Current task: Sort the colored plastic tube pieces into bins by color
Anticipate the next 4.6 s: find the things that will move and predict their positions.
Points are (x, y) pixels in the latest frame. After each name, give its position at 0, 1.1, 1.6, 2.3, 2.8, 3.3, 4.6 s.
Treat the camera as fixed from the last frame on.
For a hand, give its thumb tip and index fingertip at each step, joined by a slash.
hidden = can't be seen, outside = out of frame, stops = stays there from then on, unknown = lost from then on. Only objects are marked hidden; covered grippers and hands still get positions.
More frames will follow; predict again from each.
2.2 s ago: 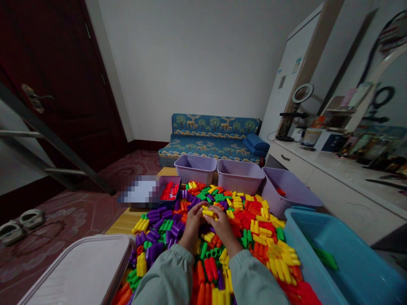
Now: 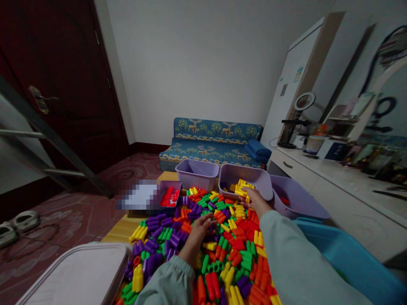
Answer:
bunch of green tube pieces: hidden hidden hidden hidden (221, 211) hidden (312, 226)
left hand: (212, 218)/(214, 214) (199, 198)/(200, 200) (223, 215)/(222, 202) (208, 215)/(210, 213) (206, 223)/(213, 218) (211, 229)/(212, 220) (211, 225)/(211, 221)
right hand: (240, 186)/(241, 187) (251, 174)/(247, 180) (238, 176)/(238, 175) (222, 211)/(216, 203) (223, 217)/(218, 213) (226, 216)/(226, 208) (314, 221)/(316, 221)

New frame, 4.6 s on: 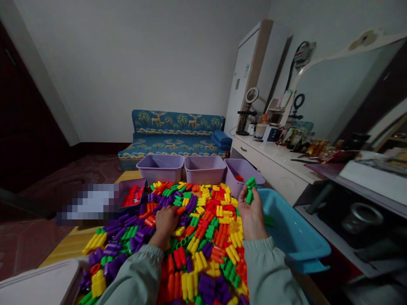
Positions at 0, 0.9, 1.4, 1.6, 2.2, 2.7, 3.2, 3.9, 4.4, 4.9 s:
bunch of green tube pieces: (250, 190) (266, 216) stops
pile of multicolored tube pieces: (187, 233) (186, 235) (187, 238) (186, 242) (182, 245) (181, 245) (181, 242) (178, 239) (175, 232) (175, 232)
left hand: (179, 212)/(179, 208) (179, 213)/(179, 209) (179, 215)/(179, 206) (177, 215)/(179, 206) (133, 278)/(140, 237) (168, 246)/(166, 219) (181, 210)/(176, 196) (174, 219)/(168, 207) (170, 219)/(166, 207) (168, 220)/(170, 212)
right hand: (252, 186)/(253, 186) (176, 278)/(170, 259) (174, 282)/(167, 258) (178, 241)/(176, 226) (198, 265)/(193, 233) (195, 244)/(183, 218) (187, 208)/(187, 197) (190, 213)/(189, 208) (189, 212)/(188, 204) (177, 206)/(177, 205)

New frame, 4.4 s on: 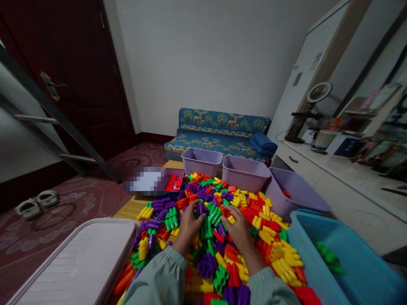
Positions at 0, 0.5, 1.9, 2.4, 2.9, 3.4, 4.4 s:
bunch of purple tube pieces: hidden (207, 208) (215, 206) (217, 206) (217, 207) stops
left hand: (203, 215)/(201, 202) (202, 215)/(204, 208) (205, 208)/(205, 194) (204, 206)/(207, 198) (207, 203)/(206, 197) unknown
right hand: (224, 215)/(223, 205) (213, 205)/(212, 203) (215, 209)/(215, 200) (213, 207)/(216, 200) (212, 209)/(217, 199) (216, 205)/(218, 200) (216, 206)/(218, 203)

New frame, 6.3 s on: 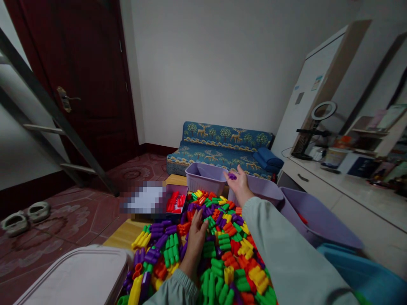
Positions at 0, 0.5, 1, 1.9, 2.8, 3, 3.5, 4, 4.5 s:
bunch of yellow tube pieces: hidden hidden hidden (220, 230) (245, 221) (242, 226) (238, 228) (239, 231) (234, 234)
left hand: (207, 220)/(203, 209) (217, 239)/(216, 219) (211, 232)/(209, 215) (215, 225)/(215, 218) (218, 236)/(224, 228) (220, 238)/(224, 230) (219, 241)/(226, 232) (226, 219)/(224, 214) (226, 226)/(227, 222)
right hand: (237, 166)/(233, 168) (230, 230)/(224, 219) (221, 227)/(219, 223) (217, 231)/(217, 229) (244, 224)/(243, 222) (242, 230)/(242, 225) (236, 229)/(235, 228) (240, 230)/(237, 224) (235, 236)/(231, 228)

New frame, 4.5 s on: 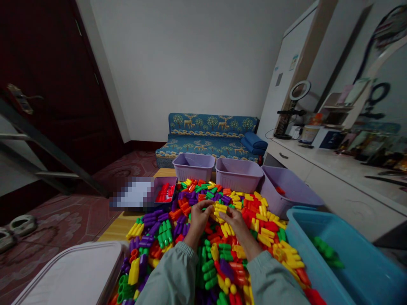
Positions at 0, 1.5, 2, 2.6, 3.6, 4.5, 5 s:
bunch of yellow tube pieces: (220, 211) (231, 202) (234, 170) hidden hidden hidden hidden
bunch of orange tube pieces: hidden hidden hidden hidden (224, 227) (226, 211) (221, 216)
left hand: (213, 206)/(214, 203) (214, 213)/(217, 205) (215, 213)/(216, 205) (217, 221)/(217, 208) (209, 234)/(212, 218) (211, 214)/(208, 215) (214, 214)/(214, 217)
right hand: (220, 212)/(217, 207) (230, 199)/(229, 198) (244, 166)/(242, 165) (236, 214)/(231, 206) (228, 231)/(223, 220) (223, 214)/(225, 205) (219, 216)/(219, 212)

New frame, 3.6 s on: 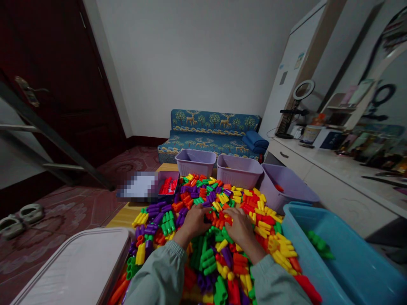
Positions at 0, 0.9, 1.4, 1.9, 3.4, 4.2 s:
bunch of orange tube pieces: (224, 219) (225, 205) (221, 208) (218, 211) (276, 183) hidden
left hand: (209, 225)/(213, 210) (211, 207)/(209, 208) (214, 206)/(214, 209) (215, 207)/(214, 206) (211, 211)/(208, 197) (206, 207)/(207, 205)
right hand: (228, 222)/(222, 213) (223, 208)/(225, 199) (220, 208)/(220, 205) (215, 214)/(216, 203) (284, 177)/(282, 177) (222, 203)/(221, 203)

